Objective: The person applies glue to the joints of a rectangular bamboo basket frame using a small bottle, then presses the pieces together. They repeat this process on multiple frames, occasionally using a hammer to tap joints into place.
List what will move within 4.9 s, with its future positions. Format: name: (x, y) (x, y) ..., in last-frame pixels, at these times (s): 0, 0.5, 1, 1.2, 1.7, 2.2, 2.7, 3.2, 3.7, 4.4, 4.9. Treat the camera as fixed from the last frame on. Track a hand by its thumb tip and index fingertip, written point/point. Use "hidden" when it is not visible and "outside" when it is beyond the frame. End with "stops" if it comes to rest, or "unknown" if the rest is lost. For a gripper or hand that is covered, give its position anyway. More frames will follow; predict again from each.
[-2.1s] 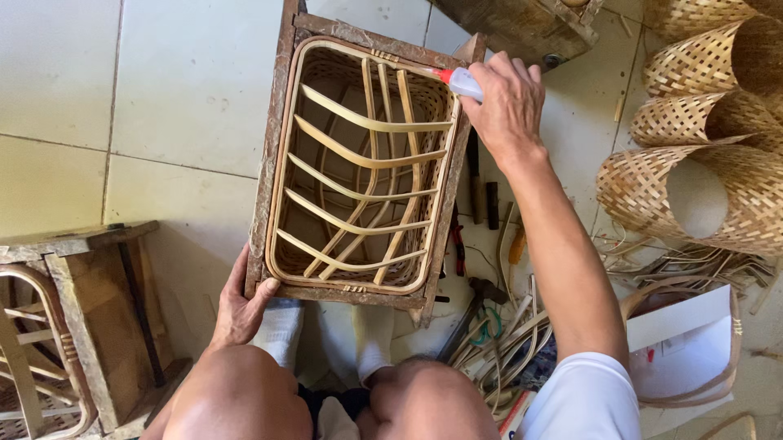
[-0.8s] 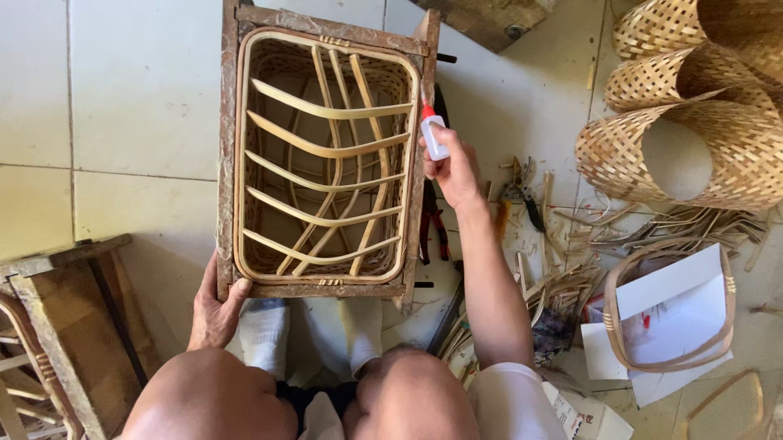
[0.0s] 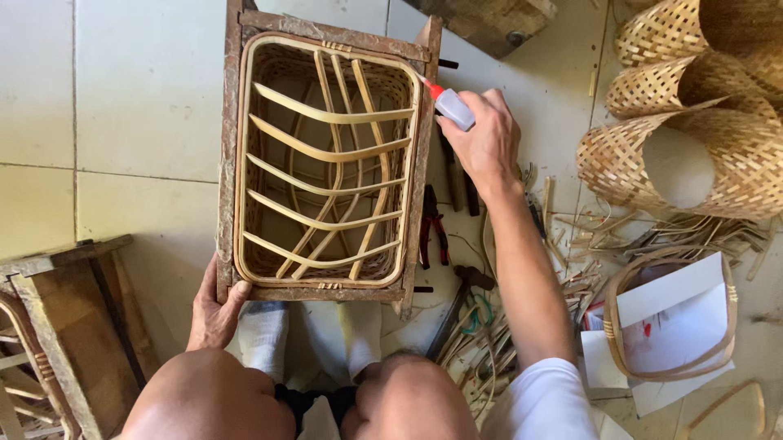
small glue bottle with red nozzle: (451, 106) (447, 100) (425, 180) (424, 177) (426, 168) (427, 159) (422, 207) (419, 249) (417, 258) (415, 296) (426, 301)
bamboo basket frame in wooden mold: (329, 163) (330, 162) (325, 155) (326, 157) (327, 156) (328, 157) (329, 158) (329, 163) (327, 163) (327, 169) (326, 178)
left hand: (247, 281)/(221, 250) (248, 281)/(223, 247) (247, 279)/(222, 245) (249, 279)/(221, 246) (248, 278)/(224, 244) (247, 277)/(224, 244) (250, 278)/(227, 244) (249, 278)/(227, 245) (250, 279)/(229, 244) (255, 283)/(228, 244) (259, 269)/(231, 235)
right hand: (443, 124)/(460, 98) (444, 114)/(455, 96) (426, 180)/(419, 187) (429, 174)/(420, 184) (425, 169)/(420, 177) (429, 153)/(419, 161) (426, 204)/(415, 214) (420, 245)/(413, 249) (418, 261)/(412, 261) (415, 295)/(410, 301) (421, 311)/(433, 285)

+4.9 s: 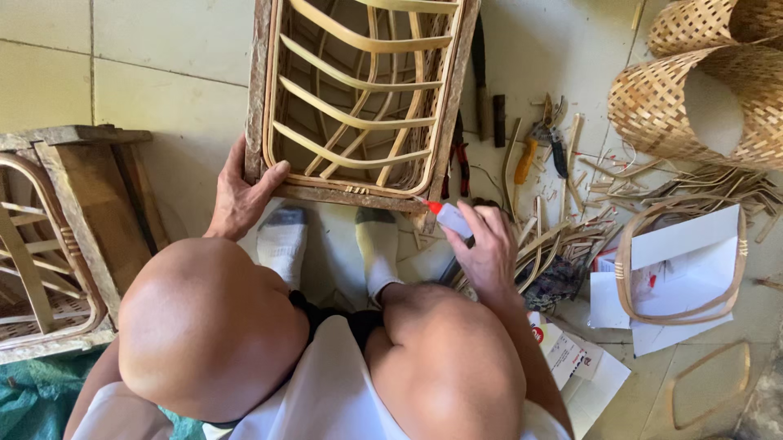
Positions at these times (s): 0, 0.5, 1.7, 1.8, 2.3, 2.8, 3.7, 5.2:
small glue bottle with red nozzle: (451, 219) (445, 213) (398, 202) (395, 202) (376, 200) (359, 197) (319, 122) (276, 54)
bamboo basket frame in wooden mold: (361, 76) (362, 72) (362, 71) (363, 70) (360, 67) (356, 65) (354, 51) (350, 48)
left hand: (285, 165)/(255, 130) (284, 165)/(255, 129) (285, 180)/(259, 129) (286, 181)/(258, 128) (280, 187)/(255, 127) (274, 189)/(256, 128) (271, 172)/(249, 134) (273, 168)/(250, 132)
right hand: (445, 230)/(462, 202) (446, 221)/(451, 197) (399, 214)/(401, 189) (397, 212)/(398, 189) (380, 211)/(380, 186) (362, 207)/(364, 187) (332, 123)/(319, 100) (279, 31)/(273, 24)

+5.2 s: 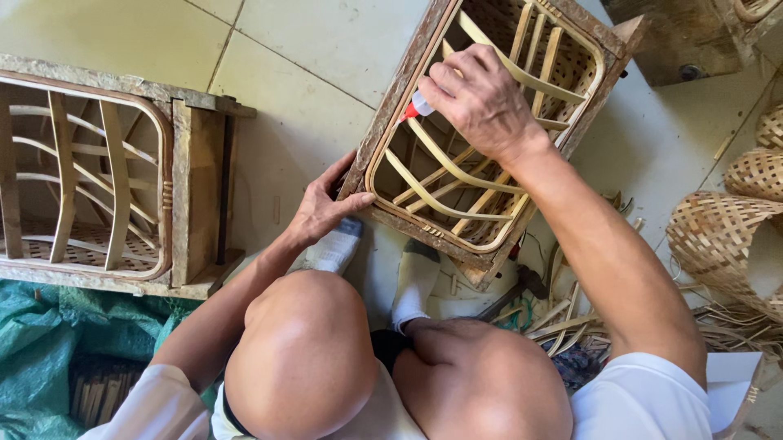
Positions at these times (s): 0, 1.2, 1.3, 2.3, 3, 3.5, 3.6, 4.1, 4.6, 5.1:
small glue bottle with red nozzle: (421, 104) outside outside outside (417, 137) (377, 138) (376, 139) (476, 84) outside outside
bamboo basket frame in wooden mold: (485, 120) (479, 109) (479, 108) (478, 108) (475, 110) (474, 111) (472, 111) (469, 85) (469, 72) (468, 71)
left hand: (371, 199)/(355, 152) (369, 198)/(353, 148) (369, 198)/(353, 148) (366, 197)/(352, 149) (344, 181)/(339, 150) (328, 167)/(337, 152) (327, 167)/(338, 153) (298, 103)/(316, 105) (306, 114)/(262, 90) (353, 160)/(336, 138)
right hand: (434, 86)/(431, 79) outside outside outside (426, 136)/(420, 114) (393, 130)/(379, 113) (391, 131)/(378, 115) (470, 102)/(482, 66) outside outside

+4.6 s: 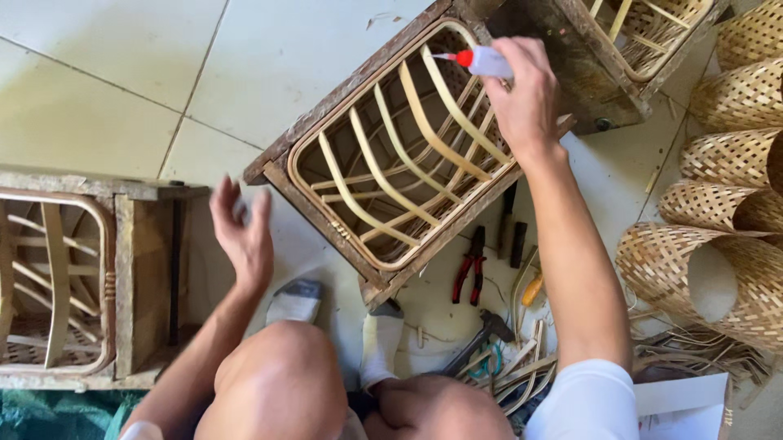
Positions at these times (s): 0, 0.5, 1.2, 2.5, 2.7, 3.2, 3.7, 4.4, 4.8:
small glue bottle with red nozzle: (486, 61) (447, 41) (462, 24) (550, 203) stops
bamboo basket frame in wooden mold: (410, 147) (409, 145) (409, 147) (392, 169) (391, 169) (389, 172) (384, 158) (383, 161) (378, 155)
red and black pliers: (471, 266) (471, 266) (471, 266) (471, 266) (471, 266) (475, 266) (489, 264) (351, 257) (345, 242)
left hand: (266, 195)/(224, 177) (315, 230)/(299, 210) (316, 228)/(307, 210) (266, 219)/(255, 208) (268, 214)/(258, 203) (264, 207)/(257, 204) (279, 222)/(259, 215) (291, 211)/(270, 230) (293, 207)/(269, 227)
right hand: (489, 74)/(494, 48) (463, 41)/(458, 21) (484, 11)/(480, 10) (519, 255)/(534, 249) (460, 296)/(495, 277) (456, 279)/(496, 270) (485, 266)/(483, 262) (383, 285)/(381, 257) (390, 258)/(382, 244)

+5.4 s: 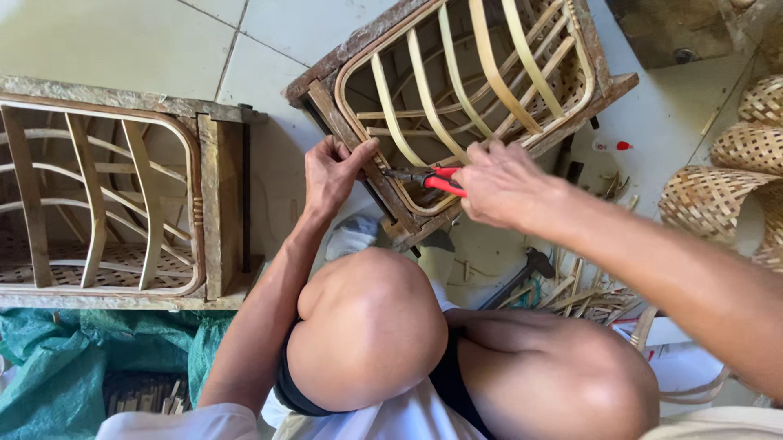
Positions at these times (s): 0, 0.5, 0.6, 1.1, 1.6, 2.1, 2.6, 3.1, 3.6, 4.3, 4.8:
small glue bottle with red nozzle: (609, 145) (609, 145) (609, 145) (609, 145) (609, 145) (609, 145) (609, 145) (609, 145) (609, 145) (557, 155) (374, 143)
bamboo basket frame in wooden mold: (464, 90) (471, 90) (473, 90) (468, 94) (456, 86) (461, 85) (464, 76) (455, 77) (447, 81) (457, 73) (442, 68)
red and black pliers: (433, 180) (422, 206) (419, 204) (403, 118) (378, 99) (382, 96) (394, 101) (537, 222) (481, 229) stops
left hand: (370, 141)/(348, 161) (340, 124)/(346, 149) (338, 121)/(340, 145) (338, 105)/(323, 125) (338, 101)/(322, 125) (342, 99)/(325, 123) (340, 96)/(325, 120) (355, 152)/(345, 168) (358, 159)/(346, 166) (340, 138)/(337, 155) (333, 129)/(333, 145)
right hand: (473, 198)/(471, 187) (429, 230)/(443, 239) (424, 225)/(441, 236) (430, 153)/(433, 157) (406, 124)/(426, 127) (410, 124)/(423, 135) (407, 130)/(430, 140) (519, 220)/(520, 222) (575, 171)/(598, 172) (538, 167)/(546, 157) (367, 157)/(383, 149)

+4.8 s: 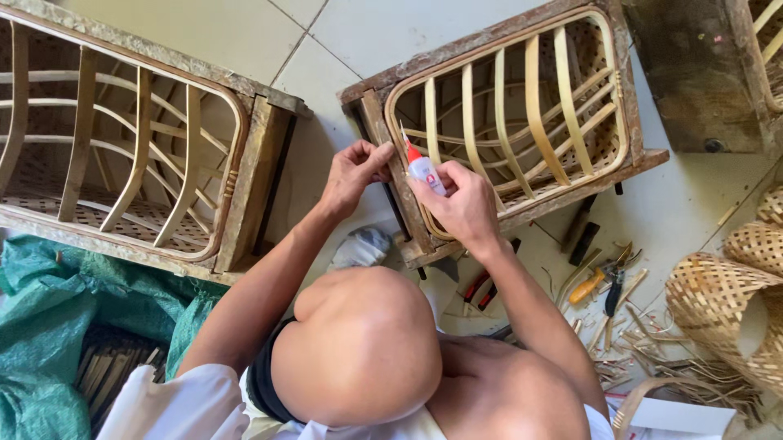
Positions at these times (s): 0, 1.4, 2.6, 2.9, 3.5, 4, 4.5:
small glue bottle with red nozzle: (425, 174) (431, 193) (453, 238) (453, 252) (490, 244) (470, 75) (459, 70)
left hand: (385, 148)/(380, 161) (383, 149)/(379, 160) (382, 146)/(377, 157) (381, 146)/(377, 156) (383, 143)/(376, 155) (387, 130)/(376, 146) (387, 129)/(377, 145)
right hand: (414, 184)/(430, 180) (420, 204)/(439, 201) (441, 248)/(458, 241) (444, 262)/(461, 256) (481, 253)/(493, 237) (488, 76)/(485, 56) (486, 57)/(481, 50)

